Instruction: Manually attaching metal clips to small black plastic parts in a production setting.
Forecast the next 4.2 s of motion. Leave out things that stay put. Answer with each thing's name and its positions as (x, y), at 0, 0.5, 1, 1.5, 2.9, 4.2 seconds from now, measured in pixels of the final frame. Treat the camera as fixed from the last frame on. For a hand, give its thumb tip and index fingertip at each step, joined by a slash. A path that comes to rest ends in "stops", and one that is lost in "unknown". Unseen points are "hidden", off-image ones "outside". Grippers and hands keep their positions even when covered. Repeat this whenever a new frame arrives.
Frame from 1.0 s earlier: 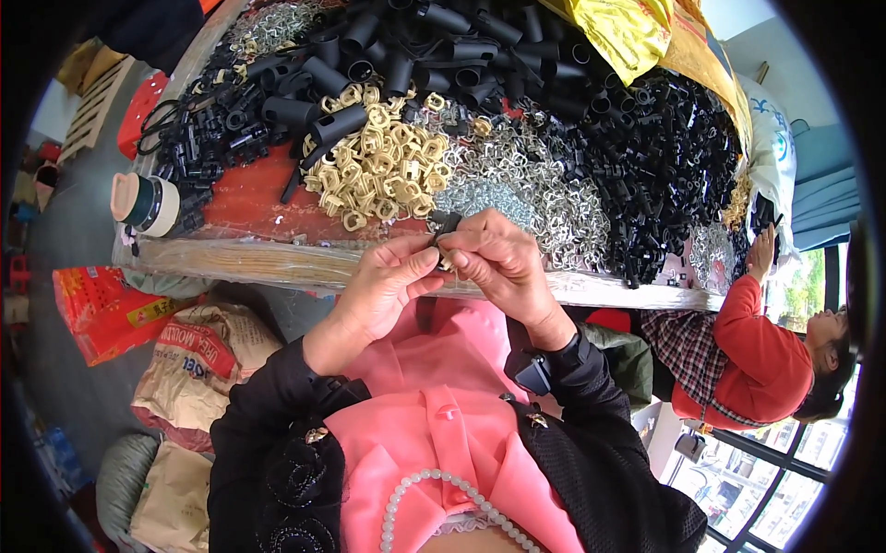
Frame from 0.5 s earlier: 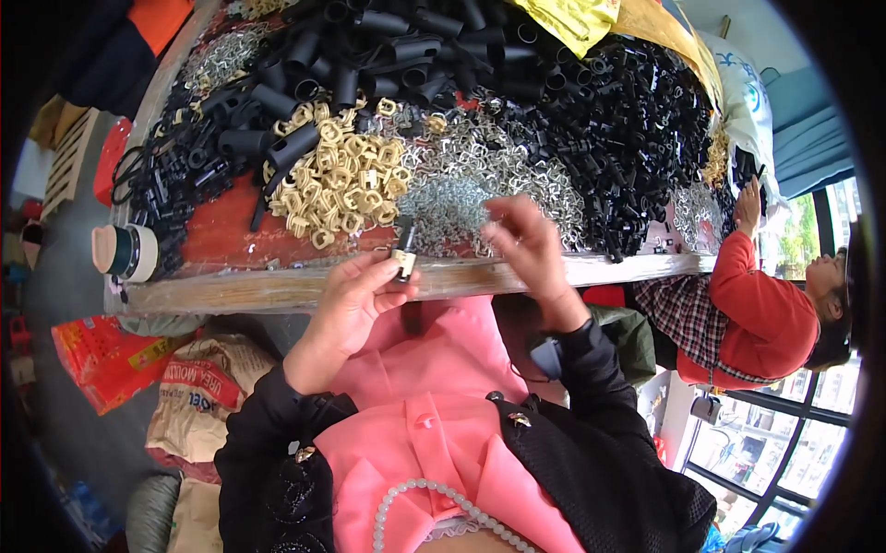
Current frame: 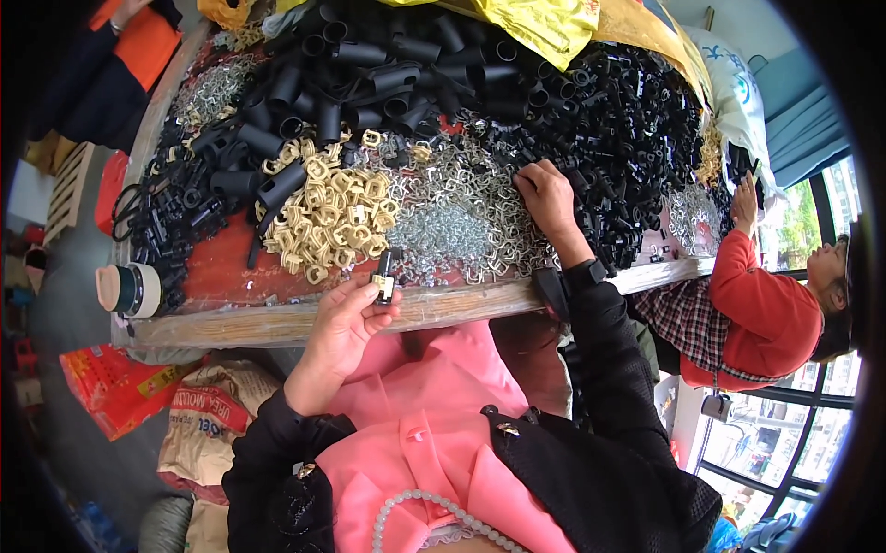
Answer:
small black plastic part with beige ring: (385, 276) (389, 302) (396, 321) (366, 300) (349, 271) (381, 300)
small silver metal clip: hidden (497, 228) (398, 317) hidden hidden hidden
left hand: (370, 287)/(384, 283) (372, 313)/(386, 304) (384, 323)/(400, 308) (353, 316)/(368, 309) (339, 283)/(345, 268) (360, 313)/(369, 297)
right hand: (521, 180)/(522, 172) (503, 229)/(503, 223) (408, 325)/(401, 311) (392, 298)/(390, 286) (467, 177)/(466, 167) (531, 206)/(507, 199)

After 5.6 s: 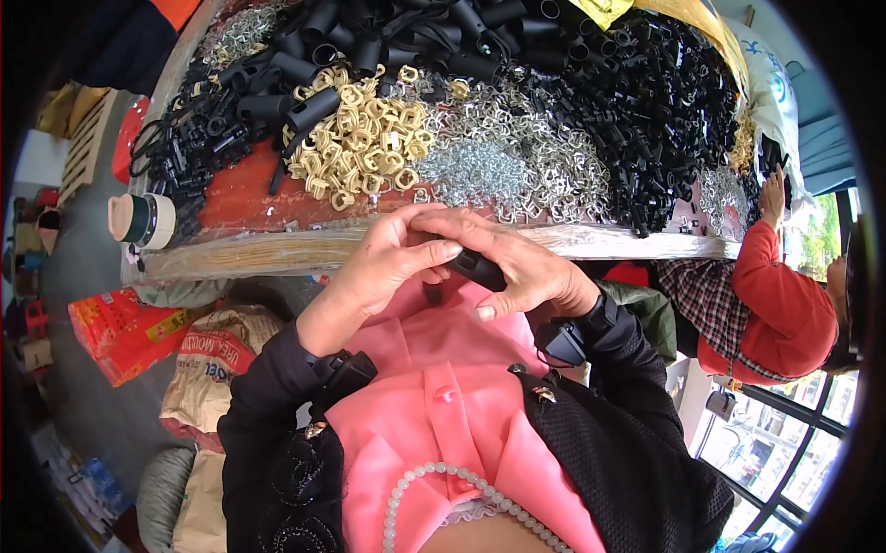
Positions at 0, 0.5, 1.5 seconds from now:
black plastic tube: (475, 268) (591, 235) hidden
left hand: (453, 243)/(453, 213) (405, 219)/(413, 191) (251, 162)/(240, 139)
right hand: (477, 316)/(430, 226) (602, 230)/(584, 201) (445, 209)/(441, 200)

